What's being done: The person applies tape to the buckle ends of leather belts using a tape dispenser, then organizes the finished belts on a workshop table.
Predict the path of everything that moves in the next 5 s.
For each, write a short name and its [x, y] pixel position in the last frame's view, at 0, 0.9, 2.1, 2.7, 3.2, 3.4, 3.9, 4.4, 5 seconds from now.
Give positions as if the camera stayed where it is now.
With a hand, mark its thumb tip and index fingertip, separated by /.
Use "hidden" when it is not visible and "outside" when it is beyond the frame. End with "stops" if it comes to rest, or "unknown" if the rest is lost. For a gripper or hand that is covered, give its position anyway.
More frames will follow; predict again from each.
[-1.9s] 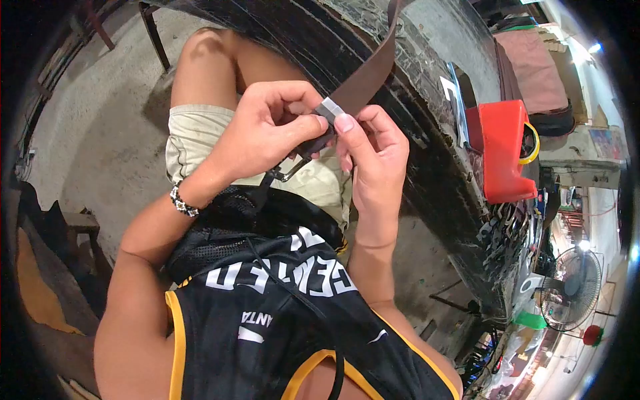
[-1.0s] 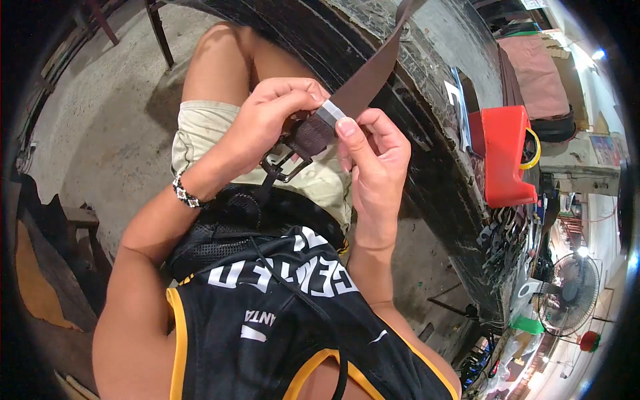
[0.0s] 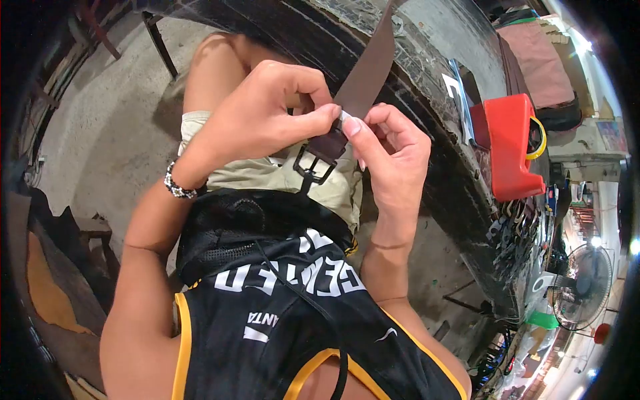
brown leather belt: [366, 76] [373, 80] [374, 86] [374, 89] [377, 86] [376, 86] [381, 86] [389, 86] [384, 83]
left hand: [328, 119]/[314, 116] [343, 121]/[333, 116] [341, 117]/[334, 126] [340, 120]/[335, 130] [337, 122]/[333, 124] [339, 129]/[332, 122] [353, 131]/[336, 125] [358, 126]/[347, 124] [348, 121]/[340, 123]
right hand: [349, 122]/[355, 127] [357, 123]/[359, 125] [356, 129]/[350, 132] [364, 134]/[354, 135] [365, 126]/[360, 136] [366, 126]/[361, 135] [368, 130]/[364, 137] [376, 129]/[371, 138] [362, 134]/[360, 140]

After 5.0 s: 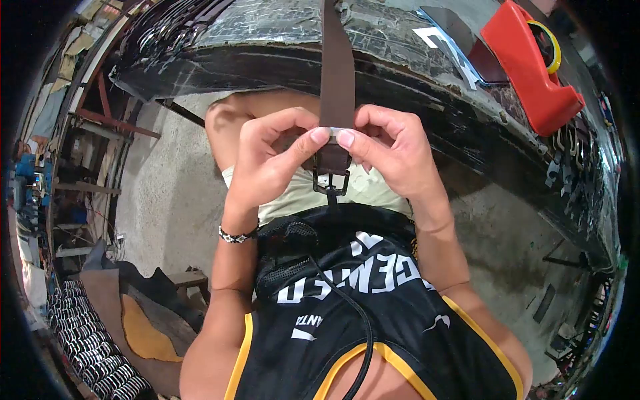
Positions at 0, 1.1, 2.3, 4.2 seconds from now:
left hand: [324, 132]/[323, 135] [309, 127]/[316, 132] [335, 166]/[325, 150] unknown
right hand: [342, 137]/[347, 141] [339, 135]/[340, 142] [364, 123]/[344, 130] unknown

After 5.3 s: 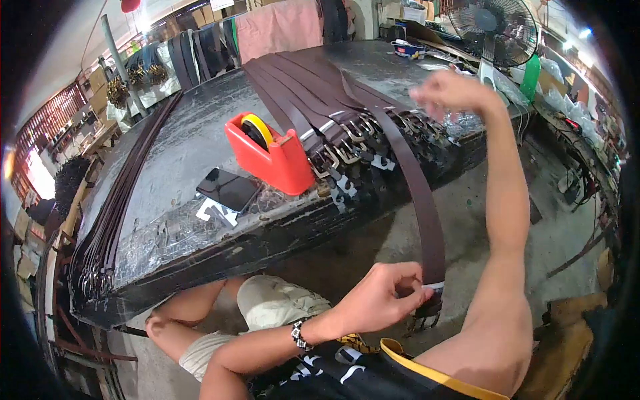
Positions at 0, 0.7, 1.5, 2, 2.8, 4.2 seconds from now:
brown leather belt: [411, 168] [434, 124] [419, 104] [380, 98] [384, 92] [382, 93]
left hand: [429, 293]/[415, 298] [455, 264]/[452, 245] [211, 299]/[209, 295] unknown
right hand: [411, 88]/[430, 105] [445, 163]/[436, 136] [479, 162]/[478, 152] [438, 121]/[443, 113] [431, 108]/[437, 101] [439, 118]/[440, 113]

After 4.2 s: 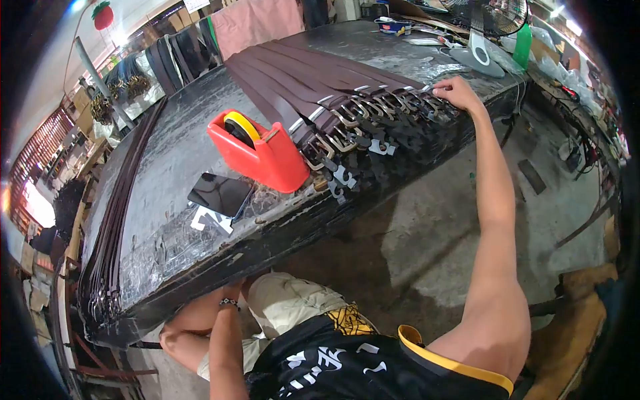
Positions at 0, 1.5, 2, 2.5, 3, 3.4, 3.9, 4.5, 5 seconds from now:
brown leather belt: [372, 72] hidden hidden hidden hidden hidden hidden [94, 242] [93, 246]
bundle of brown belts: [118, 200] [118, 200] [118, 200] [113, 240] [116, 232] [116, 240] stops
left hand: [245, 270]/[238, 261] [227, 309]/[228, 301] [87, 323]/[85, 319] [83, 302]/[71, 295] [78, 277]/[82, 284] [88, 277]/[90, 289] [95, 283]/[89, 291] [98, 291]/[88, 290] [87, 287]/[87, 285]
right hand: [435, 93]/[435, 88] [467, 104]/[469, 98] [473, 63]/[466, 46] [194, 348]/[188, 344] [238, 330]/[243, 332] [239, 331]/[246, 329] [240, 333]/[245, 330] [239, 330]/[245, 327] [243, 333]/[247, 327]

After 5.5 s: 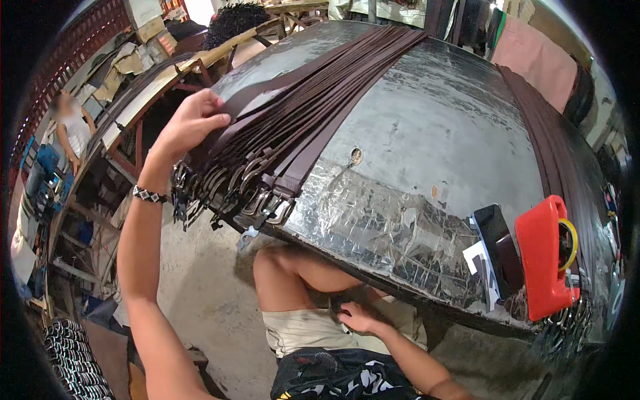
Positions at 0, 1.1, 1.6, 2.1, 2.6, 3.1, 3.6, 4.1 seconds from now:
brown leather belt: [285, 80] hidden hidden hidden [384, 275] [393, 287] [392, 289] [401, 272]
brown leather belt: [285, 80] hidden hidden hidden [384, 275] [393, 287] [392, 289] [401, 272]

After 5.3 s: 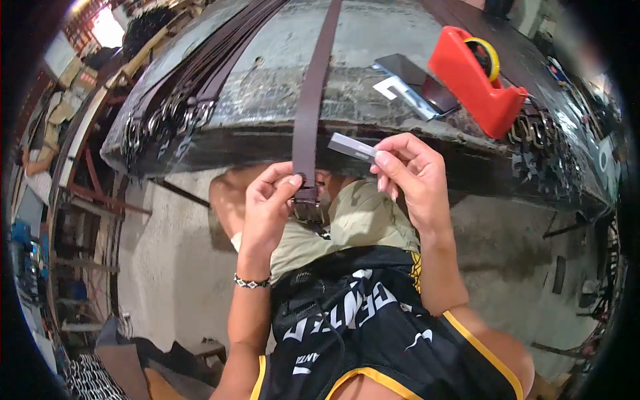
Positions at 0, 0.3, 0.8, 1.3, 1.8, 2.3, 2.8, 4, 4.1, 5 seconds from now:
brown leather belt: [311, 95] [308, 123] [305, 131] [307, 131] [307, 131] [308, 133] [304, 137] stops
brown leather belt: [311, 95] [308, 123] [305, 131] [307, 131] [307, 131] [308, 133] [304, 137] stops
gray and white label strip: [353, 149] [301, 185] [298, 186] [300, 186] [298, 186] [297, 188] [293, 190] [299, 191] [300, 191] [303, 197]
left hand: [299, 177]/[303, 167] [295, 203]/[305, 184] [296, 195]/[301, 187] [297, 191]/[303, 187] [297, 191]/[303, 188] [297, 192]/[301, 189] [289, 195]/[294, 191] [290, 194]/[293, 189] [291, 195]/[295, 192] [291, 200]/[309, 205]
right hand: [381, 156]/[376, 151] [326, 187]/[325, 175] [315, 187]/[316, 176] [317, 189]/[317, 176] [319, 187]/[318, 177] [318, 193]/[324, 196] [309, 193]/[311, 195] [308, 195]/[309, 198] [309, 195]/[310, 197] [311, 193]/[304, 189]

